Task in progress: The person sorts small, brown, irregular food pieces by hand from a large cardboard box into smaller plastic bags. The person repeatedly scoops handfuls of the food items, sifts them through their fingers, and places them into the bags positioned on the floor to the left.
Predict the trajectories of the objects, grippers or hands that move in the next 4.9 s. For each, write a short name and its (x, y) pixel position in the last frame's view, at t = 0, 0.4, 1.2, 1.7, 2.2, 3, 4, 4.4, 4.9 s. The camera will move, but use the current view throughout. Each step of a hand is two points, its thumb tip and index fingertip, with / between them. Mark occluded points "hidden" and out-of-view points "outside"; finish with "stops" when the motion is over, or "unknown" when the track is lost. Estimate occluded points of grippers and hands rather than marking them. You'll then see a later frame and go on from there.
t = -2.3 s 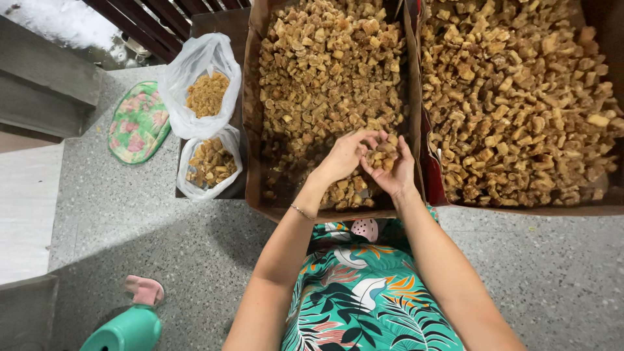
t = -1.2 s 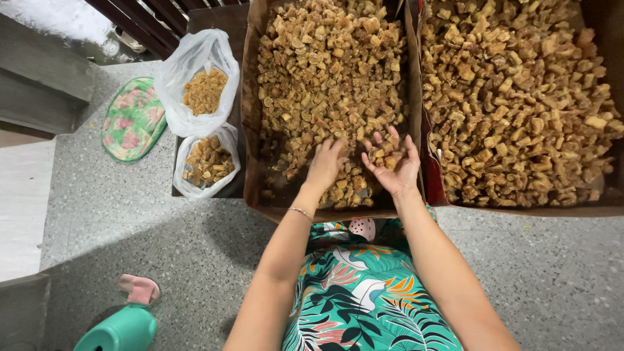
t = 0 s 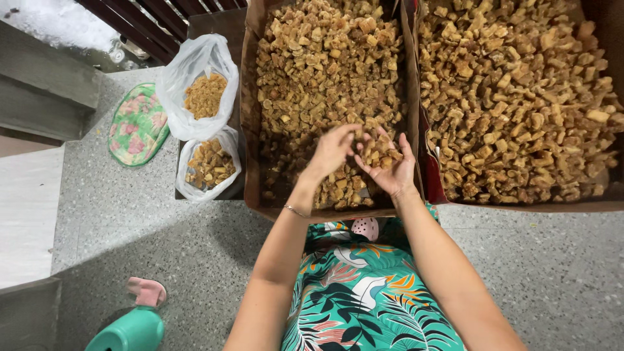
handful of brown food pieces: (380, 152) (406, 156) hidden hidden hidden hidden hidden hidden hidden
left hand: (352, 139)/(360, 129) (343, 164)/(341, 148) (365, 191)/(356, 147) (343, 170)/(344, 150) (355, 158)/(368, 130) (335, 137)/(355, 114) (369, 145)/(373, 135) (366, 130)/(368, 129) (355, 134)/(362, 127)
right hand: (404, 134)/(379, 127) (426, 135)/(408, 130) (392, 115)/(388, 114) (400, 138)/(393, 137) (400, 135)/(367, 134) (400, 136)/(386, 136) (400, 134)/(369, 134) (398, 134)/(369, 133) (386, 137)/(368, 138)

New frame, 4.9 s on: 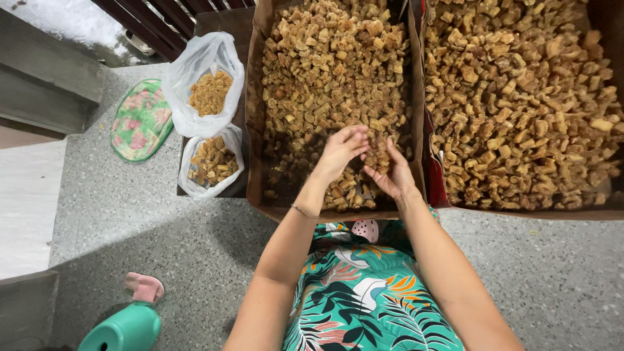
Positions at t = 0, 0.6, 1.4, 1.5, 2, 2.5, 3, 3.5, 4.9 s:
handful of brown food pieces: (378, 157) (383, 159) (381, 159) (380, 156) (381, 159) (389, 157) (443, 93) hidden hidden
left hand: (359, 135)/(366, 128) (376, 151)/(384, 131) (368, 145)/(371, 132) (366, 142)/(369, 131) (367, 135)/(368, 126) (373, 163)/(383, 140) (347, 175)/(336, 138) (345, 171)/(337, 143) (353, 125)/(356, 118)
right hand: (391, 139)/(372, 140) (390, 141)/(376, 140) (393, 137)/(372, 142) (392, 141)/(374, 138) (392, 144)/(377, 139) (402, 141)/(386, 139) (478, 84)/(442, 77) (395, 131)/(389, 130) (403, 137)/(378, 138)

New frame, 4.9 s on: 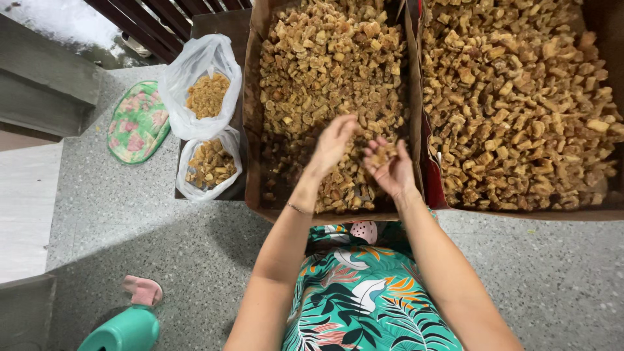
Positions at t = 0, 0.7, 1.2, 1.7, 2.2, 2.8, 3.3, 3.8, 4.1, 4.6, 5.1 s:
left hand: (352, 127)/(355, 119) (336, 154)/(340, 142) (351, 156)/(365, 133) (346, 167)/(341, 150) (369, 153)/(371, 145) (362, 148)/(365, 127) (361, 138)/(366, 126) (363, 177)/(364, 160) (328, 161)/(335, 154) (387, 141)/(394, 134) (346, 133)/(353, 121)
right hand: (402, 139)/(377, 140) (401, 139)/(385, 140) (405, 139)/(379, 139) (409, 140)/(394, 144) (391, 140)/(373, 139) (405, 137)/(383, 135) (409, 136)/(391, 132) (410, 137)/(396, 135) (410, 137)/(397, 133) (408, 136)/(382, 132) (406, 134)/(389, 131)

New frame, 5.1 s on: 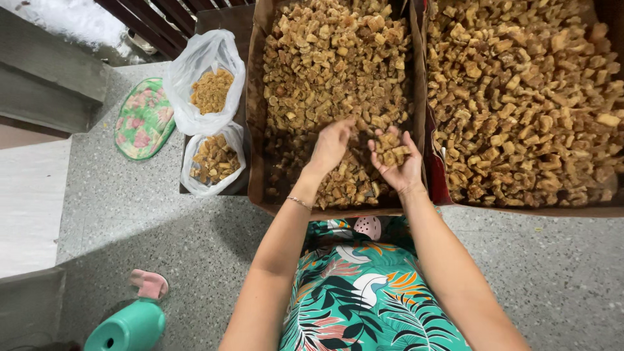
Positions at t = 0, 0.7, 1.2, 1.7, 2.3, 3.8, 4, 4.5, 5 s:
left hand: (348, 130)/(354, 118) (339, 150)/(345, 143) (380, 157)/(393, 145) (379, 131)/(387, 121) (343, 191)/(328, 160) (359, 143)/(372, 124) (367, 148)/(385, 127) (359, 164)/(369, 158) (353, 192)/(357, 175)
right hand: (408, 131)/(391, 128) (407, 134)/(385, 130) (406, 132)/(379, 132) (405, 133)/(385, 128) (410, 138)/(393, 139) (409, 131)/(377, 129) (407, 131)/(375, 133) (417, 130)/(392, 125) (417, 131)/(397, 126)

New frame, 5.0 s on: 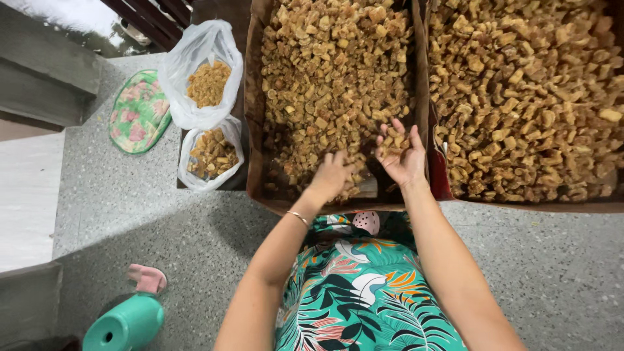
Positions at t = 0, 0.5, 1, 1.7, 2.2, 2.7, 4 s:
left hand: (352, 188)/(355, 170) (346, 141)/(355, 133) (385, 131)/(392, 116) (372, 127)/(378, 117) (341, 192)/(346, 177) (344, 182)/(348, 173) (420, 166)/(421, 148)
right hand: (416, 127)/(396, 121) (411, 127)/(382, 123) (412, 129)/(382, 126) (410, 130)/(384, 130) (406, 131)/(386, 126) (410, 127)/(391, 119) (389, 133)/(374, 131)

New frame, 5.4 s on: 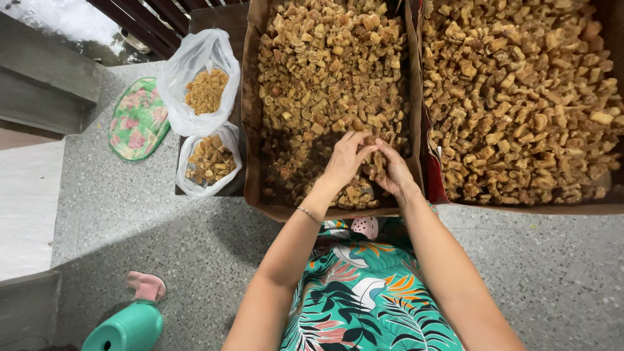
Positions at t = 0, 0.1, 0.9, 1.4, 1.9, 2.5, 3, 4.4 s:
left hand: (373, 146)/(368, 132) (373, 143)/(369, 131) (384, 150)/(391, 136) (332, 154)/(330, 144) (318, 139)/(296, 120) (341, 153)/(343, 148) (369, 142)/(379, 129) (372, 152)/(380, 142)
right hand: (380, 141)/(371, 139) (381, 141)/(372, 140) (396, 138)/(382, 135) (391, 147)/(377, 147) (421, 103)/(402, 105) (394, 141)/(387, 141) (393, 134)/(374, 135) (393, 133)/(368, 133)

